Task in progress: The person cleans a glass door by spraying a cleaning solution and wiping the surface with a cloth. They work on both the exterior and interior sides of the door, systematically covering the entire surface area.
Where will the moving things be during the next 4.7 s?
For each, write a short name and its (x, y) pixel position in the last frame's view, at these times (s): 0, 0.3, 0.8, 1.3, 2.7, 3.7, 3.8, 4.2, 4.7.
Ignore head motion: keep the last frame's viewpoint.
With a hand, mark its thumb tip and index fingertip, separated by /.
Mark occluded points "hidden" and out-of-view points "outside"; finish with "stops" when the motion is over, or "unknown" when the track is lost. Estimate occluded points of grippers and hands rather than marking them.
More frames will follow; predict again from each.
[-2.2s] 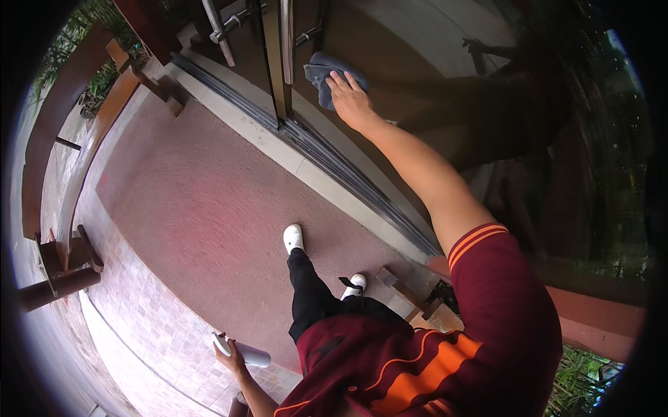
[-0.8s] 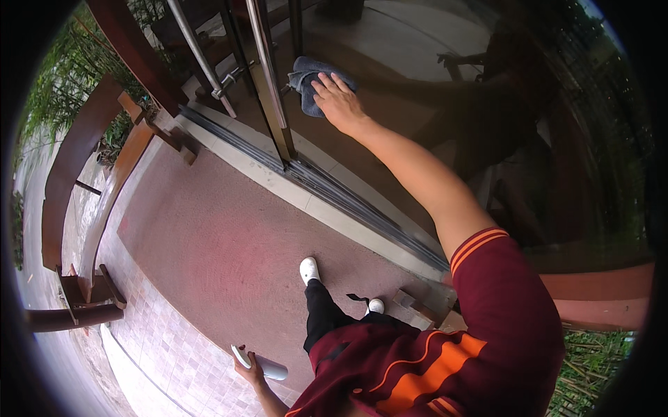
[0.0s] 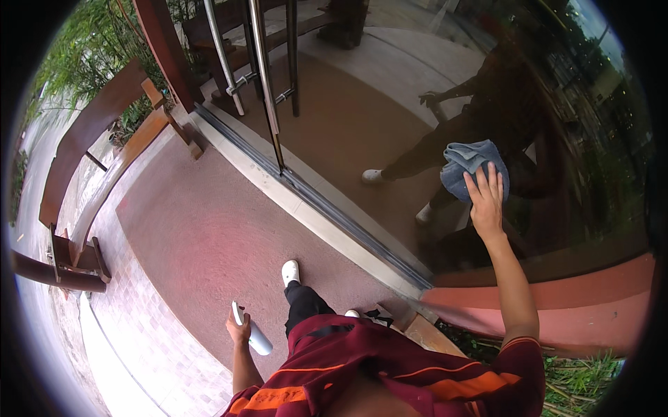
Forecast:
blue-grey cleaning cloth: (474, 171) (311, 60) (392, 81) (582, 260) outside (621, 261) (626, 259) hidden hidden
white spray bottle: (253, 332) (234, 332) (212, 265) (238, 232) (191, 155) (250, 79) (250, 79) (258, 79) (257, 78)
left hand: (246, 315)/(241, 309) (227, 316)/(222, 309) (213, 248)/(211, 237) (244, 216)/(247, 205) (196, 144)/(201, 137) (266, 53)/(275, 39) (267, 53)/(276, 39) (278, 61)/(277, 49) (277, 64)/(277, 49)
right hand: (477, 192)/(467, 174) (307, 77)/(302, 67) (402, 107)/(390, 89) (563, 267)/(587, 264) outside (620, 246)/(623, 263) (626, 242)/(629, 260) unknown

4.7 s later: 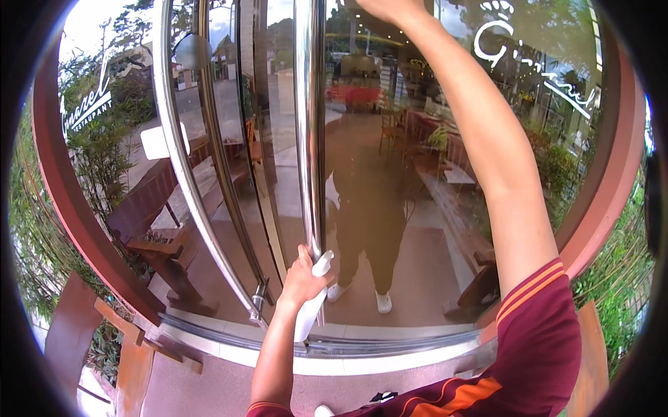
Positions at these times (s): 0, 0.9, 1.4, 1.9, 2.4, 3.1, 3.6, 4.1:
blue-grey cleaning cloth: (581, 107) (573, 225) (386, 233) (533, 255) (469, 215) (387, 357) (406, 343) outside
white spray bottle: (312, 298) (289, 303) (282, 299) (288, 303) (294, 301) (254, 232) (276, 223) (224, 361)
left hand: (329, 275)/(309, 256) (298, 268)/(288, 246) (292, 270)/(288, 247) (295, 272)/(288, 251) (312, 277)/(297, 256) (258, 195)/(260, 181) (289, 174)/(284, 173) (230, 341)/(230, 334)
right hand: outside (567, 223)/(572, 223) (375, 256)/(390, 235) (519, 263)/(531, 256) (449, 239)/(461, 217) (396, 357)/(401, 345) (417, 354)/(422, 333) unknown

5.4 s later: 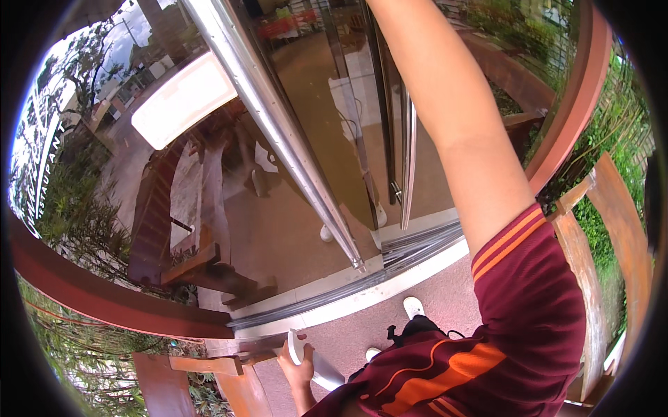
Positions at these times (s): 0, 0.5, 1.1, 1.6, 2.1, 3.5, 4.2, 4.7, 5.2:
blue-grey cleaning cloth: hidden (368, 47) (375, 145) (377, 191) hidden (480, 314) (371, 215) (381, 93) (370, 191)
white spray bottle: (316, 368) (309, 379) (315, 370) (311, 377) (313, 376) (378, 252) (338, 371) (326, 416) (328, 409)
left hand: (307, 346)/(304, 339) (304, 357)/(300, 349) (313, 354)/(310, 344) (309, 362)/(305, 354) (312, 363)/(310, 354) (380, 238)/(371, 226) (334, 351)/(325, 343) (309, 404)/(304, 399) (317, 397)/(310, 391)
right hand: outside (364, 89)/(343, 57) (363, 102)/(358, 64) (372, 210)/(363, 199) (367, 88)/(359, 49) (481, 302)/(476, 297) (381, 241)/(372, 218) (317, 99)/(301, 50) (364, 213)/(346, 197)

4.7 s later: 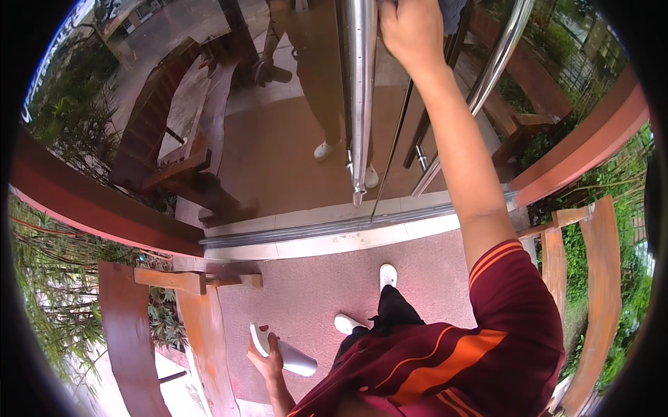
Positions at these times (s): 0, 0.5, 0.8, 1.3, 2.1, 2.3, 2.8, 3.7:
blue-grey cleaning cloth: (449, 15) (393, 118) hidden (447, 60) (415, 206) (461, 290) (462, 273) (373, 296)
white spray bottle: (286, 354) (289, 347) (299, 328) (290, 331) (303, 276) (301, 249) (222, 252) (135, 239)
left hand: (270, 336)/(266, 330) (281, 330)/(275, 321) (293, 309)/(280, 298) (282, 313)/(277, 303) (301, 257)/(295, 246) (296, 224)/(289, 222) (202, 231)/(203, 236) (126, 225)/(125, 222)
right hand: (384, 0)/outside (380, 139)/(369, 115) unknown

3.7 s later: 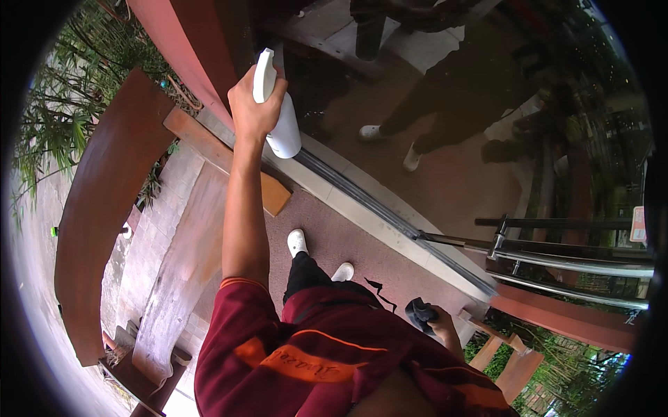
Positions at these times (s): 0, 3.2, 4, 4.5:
blue-grey cleaning cloth: (421, 315) (634, 204) stops
white spray bottle: (279, 111) (210, 231) stops
right hand: (427, 324)/(426, 307) (618, 210)/(645, 217) (624, 212)/(648, 218) (621, 212)/(645, 211)

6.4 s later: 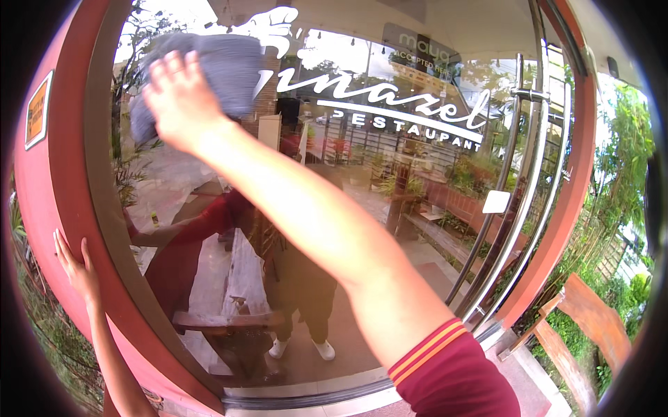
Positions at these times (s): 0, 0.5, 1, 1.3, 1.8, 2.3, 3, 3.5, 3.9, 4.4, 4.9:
blue-grey cleaning cloth: (200, 83) (503, 143) (345, 132) (189, 152) (483, 229) (167, 260) (374, 292) (186, 302) (438, 303) (315, 322) (194, 328)
left hand: (78, 240)/(57, 230) (74, 237)/(54, 227) (77, 236)/(56, 226) (75, 233)/(54, 223) (74, 235)/(51, 224) (78, 235)/(53, 223) (81, 237)/(51, 224) (79, 239)/(53, 223) outside outside outside
right hand: (153, 110)/(142, 86) (499, 137)/(509, 122) (303, 147)/(313, 102) (157, 165)/(154, 135) (478, 234)/(492, 221) (151, 264)/(144, 240) (352, 305)/(369, 283) (171, 305)/(163, 288) (436, 310)/(422, 310) (317, 333)/(298, 331) (188, 340)/(177, 331)

